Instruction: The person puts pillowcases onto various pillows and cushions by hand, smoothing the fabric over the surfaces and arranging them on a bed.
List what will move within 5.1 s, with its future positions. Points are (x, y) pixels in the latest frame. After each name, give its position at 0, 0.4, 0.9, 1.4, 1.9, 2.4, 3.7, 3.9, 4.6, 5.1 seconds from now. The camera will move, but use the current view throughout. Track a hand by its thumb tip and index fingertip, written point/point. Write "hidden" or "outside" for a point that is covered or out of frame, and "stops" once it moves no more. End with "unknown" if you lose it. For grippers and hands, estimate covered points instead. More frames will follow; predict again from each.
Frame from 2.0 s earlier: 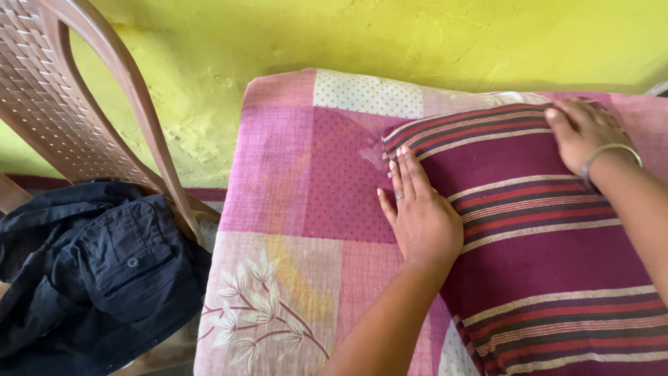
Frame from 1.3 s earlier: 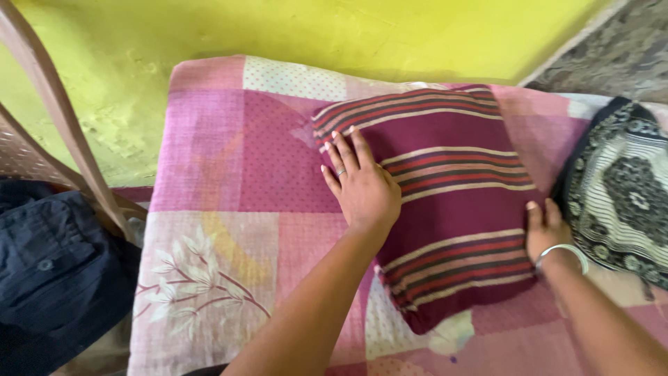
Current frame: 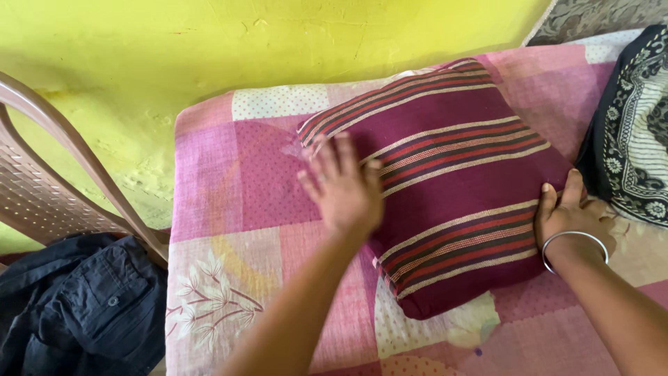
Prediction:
maroon striped cushion: (438, 178) (431, 171) (431, 165) (428, 169) (450, 188) (436, 182) (437, 164) stops
black and white patterned cushion cover: (642, 131) (642, 131) (642, 131) (642, 131) (642, 131) (642, 131) (642, 131) (642, 131) outside outside
left hand: (380, 165)/(346, 137) (491, 283)/(496, 219) (425, 200)/(414, 153) (424, 192)/(404, 146) (406, 179)/(366, 144) (404, 175)/(364, 143) (392, 173)/(358, 140) (395, 174)/(364, 140) (617, 207)/(631, 143) (628, 171)/(623, 153)
right hand: (547, 184)/(577, 170) (549, 184)/(579, 169) (428, 198)/(448, 163) (530, 172)/(556, 159) (375, 136)/(373, 108) (483, 117)/(502, 102) (611, 197)/(642, 168) (626, 185)/(635, 171) (634, 197)/(631, 187) outside

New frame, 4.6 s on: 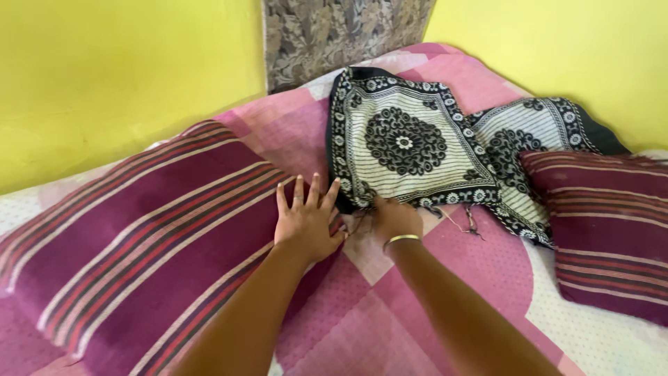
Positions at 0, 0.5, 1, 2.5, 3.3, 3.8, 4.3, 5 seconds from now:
black and white patterned cushion cover: (405, 142) (417, 138) (395, 148) outside (295, 207) (619, 98) hidden hidden
left hand: (344, 233)/(336, 179) (358, 197)/(357, 181) (322, 167)/(325, 166) unknown
right hand: (380, 213)/(380, 203) (433, 207)/(446, 184) (442, 184)/(438, 176) unknown

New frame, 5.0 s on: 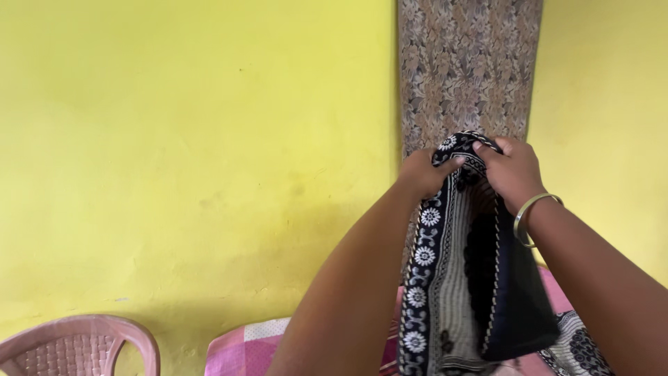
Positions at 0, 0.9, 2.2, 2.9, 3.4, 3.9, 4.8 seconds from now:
black and white patterned cushion cover: (470, 266) (490, 254) (513, 249) (482, 255) (445, 333) (398, 332) (394, 341)
left hand: (461, 161)/(438, 155) (373, 188)/(362, 187) (463, 220)/(452, 210) (376, 153)/(365, 155) (358, 259)/(348, 267) (325, 295)/(312, 288) (374, 358)/(365, 338)
right hand: (473, 149)/(470, 155) (609, 117)/(609, 123) (529, 103)/(526, 109) (624, 155)/(630, 172) (543, 254)/(566, 263) (448, 284)/(450, 261) (429, 341)/(435, 336)

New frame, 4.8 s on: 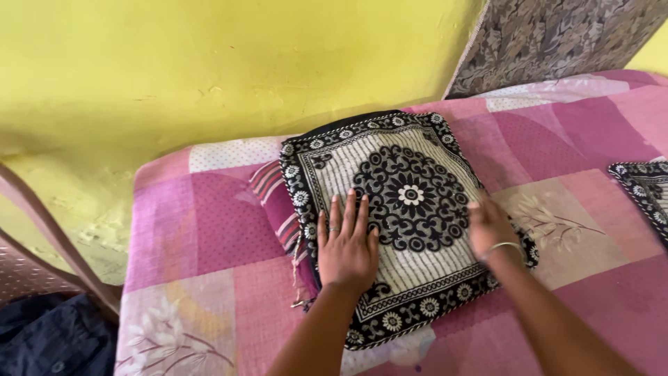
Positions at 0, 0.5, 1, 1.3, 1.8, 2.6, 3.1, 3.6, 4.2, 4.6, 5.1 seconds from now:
black and white patterned cushion cover: (410, 198) (410, 199) (418, 198) (409, 200) (417, 198) (412, 184) (422, 195) (413, 190) (418, 190) (417, 197) (508, 176)
left hand: (372, 229)/(361, 195) (416, 251)/(398, 212) (355, 228)/(328, 201) (361, 207)/(340, 173) (360, 209)/(336, 181) (355, 209)/(324, 184) (353, 207)/(322, 180) (358, 208)/(328, 181) (355, 211)/(326, 184) (380, 264)/(348, 216) outside/(483, 347)
right hand: (470, 202)/(478, 192) (421, 231)/(419, 205) (501, 225)/(507, 211) (434, 192)/(433, 178) (387, 164)/(392, 143) (327, 157)/(330, 137) (496, 191)/(496, 176) (405, 241)/(403, 218) (510, 236)/(528, 221) (582, 228)/(577, 216) outside

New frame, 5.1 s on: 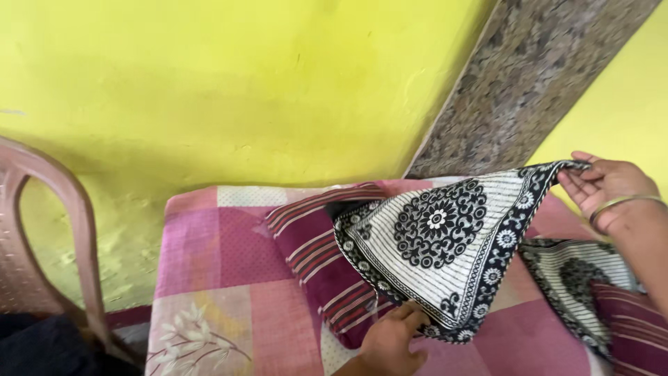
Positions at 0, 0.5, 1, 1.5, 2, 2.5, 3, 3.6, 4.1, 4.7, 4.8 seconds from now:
maroon striped cushion: (324, 261) (324, 261) (324, 261) (324, 261) (369, 205) (419, 192) (446, 196) (432, 266) (421, 240) (398, 278) (393, 279)
black and white patterned cushion cover: (436, 225) (491, 221) (327, 218) (316, 226) (318, 228) (347, 229) (342, 238) (330, 227) (331, 230) (317, 211) (315, 212)
left hand: (420, 347)/(426, 322) (376, 212)/(371, 221) (255, 199)/(220, 186) (341, 257)/(341, 235) (335, 239)/(334, 233) (338, 226)/(333, 224) (348, 245)/(345, 243) (350, 243)/(345, 242) (352, 241)/(349, 242) (341, 224)/(340, 227) (343, 224)/(340, 227)
right hand: (587, 168)/(578, 158) (551, 88)/(563, 68) (349, 151)/(356, 120) (420, 225)/(417, 216) (415, 217)/(425, 216) (494, 193)/(515, 181) (531, 257)/(533, 235) (407, 334)/(413, 304) (426, 274)/(421, 242) (369, 338)/(350, 292) (368, 333)/(351, 288)

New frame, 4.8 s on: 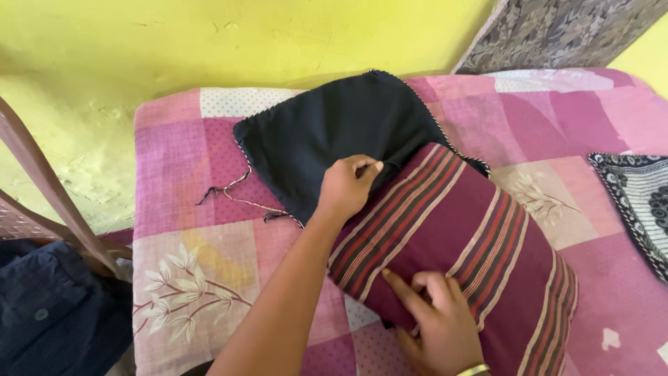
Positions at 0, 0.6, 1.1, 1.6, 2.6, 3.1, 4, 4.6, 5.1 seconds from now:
maroon striped cushion: (454, 261) (470, 249) (449, 241) (445, 238) (434, 258) (440, 257) (465, 236) (449, 212) (443, 216)
black and white patterned cushion cover: (339, 146) (351, 142) (344, 149) (345, 143) (357, 155) (352, 158) (364, 159) (354, 161) (351, 158)
left hand: (379, 167)/(374, 169) (412, 202)/(406, 194) (401, 210)/(401, 181) (391, 158)/(396, 150) (395, 220)/(390, 213) (417, 209)/(422, 203) (453, 203)/(459, 196) (349, 259)/(339, 250) (384, 269)/(372, 254)
right hand: (407, 327)/(388, 267) (359, 261)/(357, 243) (468, 190)/(498, 177) (468, 214)/(463, 179) (519, 252)/(533, 258) (513, 274)/(523, 272) (513, 209)/(510, 208) (411, 280)/(427, 237) (391, 260)/(387, 231)

